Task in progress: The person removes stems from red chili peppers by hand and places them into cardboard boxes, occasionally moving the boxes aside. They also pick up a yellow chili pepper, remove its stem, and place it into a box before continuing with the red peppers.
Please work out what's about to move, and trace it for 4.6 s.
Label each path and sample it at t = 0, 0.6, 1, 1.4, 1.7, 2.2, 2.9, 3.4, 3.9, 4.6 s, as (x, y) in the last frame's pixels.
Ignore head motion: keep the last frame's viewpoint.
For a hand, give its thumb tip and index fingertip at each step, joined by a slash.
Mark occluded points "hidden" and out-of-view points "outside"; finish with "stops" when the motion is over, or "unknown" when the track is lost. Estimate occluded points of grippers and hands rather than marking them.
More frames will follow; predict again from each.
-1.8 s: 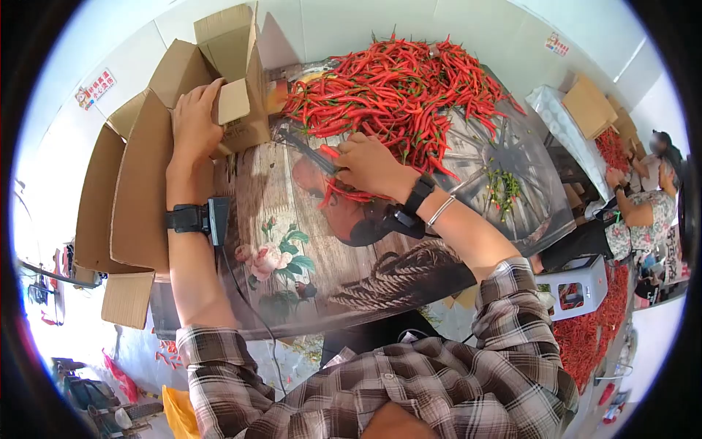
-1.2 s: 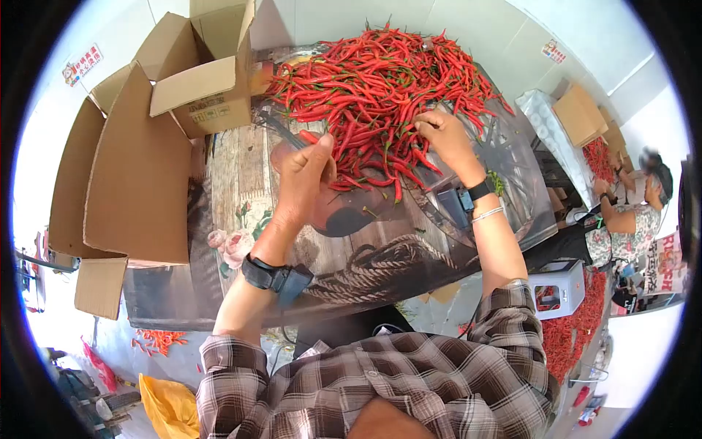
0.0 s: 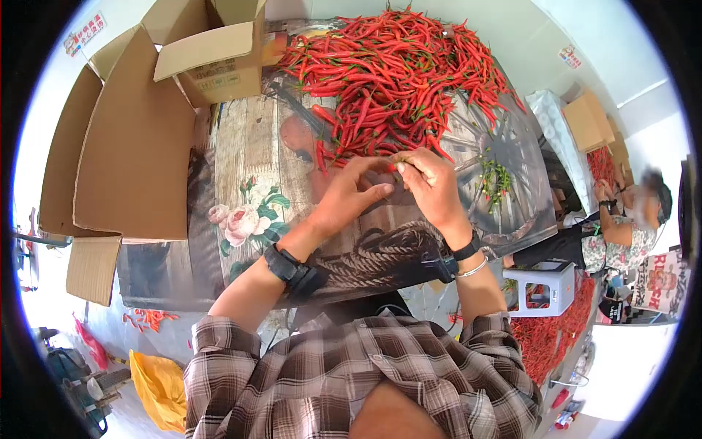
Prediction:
bunch of red chili peppers: (393, 167) (377, 168) (332, 180) (323, 163) (334, 160) (362, 202) (334, 175) (342, 179) (340, 188) (328, 170)
red chili pepper: hidden hidden hidden hidden hidden hidden (435, 150) (432, 154) (362, 187) hidden
left hand: (391, 190)/(386, 163) (380, 179)/(377, 187) (334, 154)/(344, 167) (331, 148)/(326, 162) (349, 155)/(354, 156) (375, 197)/(374, 202) (347, 164)/(351, 166) (366, 177)/(364, 181) (358, 164)/(362, 178) (334, 150)/(346, 156)
right hand: (404, 168)/(399, 162) (388, 151)/(385, 162) (404, 92)/(397, 97) (358, 98)/(369, 101) (372, 120)/(370, 124) (383, 175)/(386, 174) (408, 183)/(423, 182) (436, 166)/(447, 177) (362, 206)/(369, 207) (434, 156)/(438, 155)

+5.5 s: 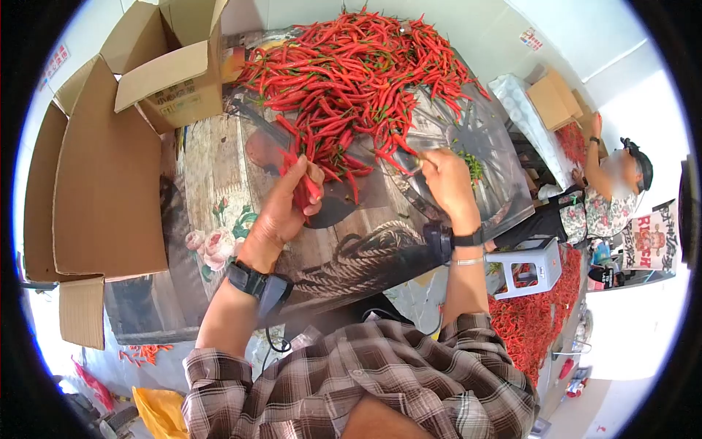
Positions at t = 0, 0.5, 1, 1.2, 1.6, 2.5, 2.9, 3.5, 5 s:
bunch of red chili peppers: (303, 188) (301, 183) (307, 188) (307, 188) (320, 201) (313, 193) (313, 197) (313, 196) (333, 203)
curved red chili pepper: hidden hidden hidden hidden hidden hidden hidden (360, 171) (348, 214)
left hand: (299, 157)/(314, 174) (302, 161)/(323, 159) (306, 163)/(325, 155) (308, 163)/(324, 157) (336, 188)/(347, 183) (331, 178)/(338, 183) (330, 181)/(332, 183) (329, 179)/(338, 175) (349, 194)/(349, 194)
right hand: (419, 165)/(417, 160) (401, 138)/(403, 131) (378, 149)/(381, 145) (378, 151)/(382, 145) (349, 168)/(345, 165) (389, 137)/(398, 134) (389, 152)/(393, 151) (374, 150)/(376, 157) (366, 173)/(362, 184)

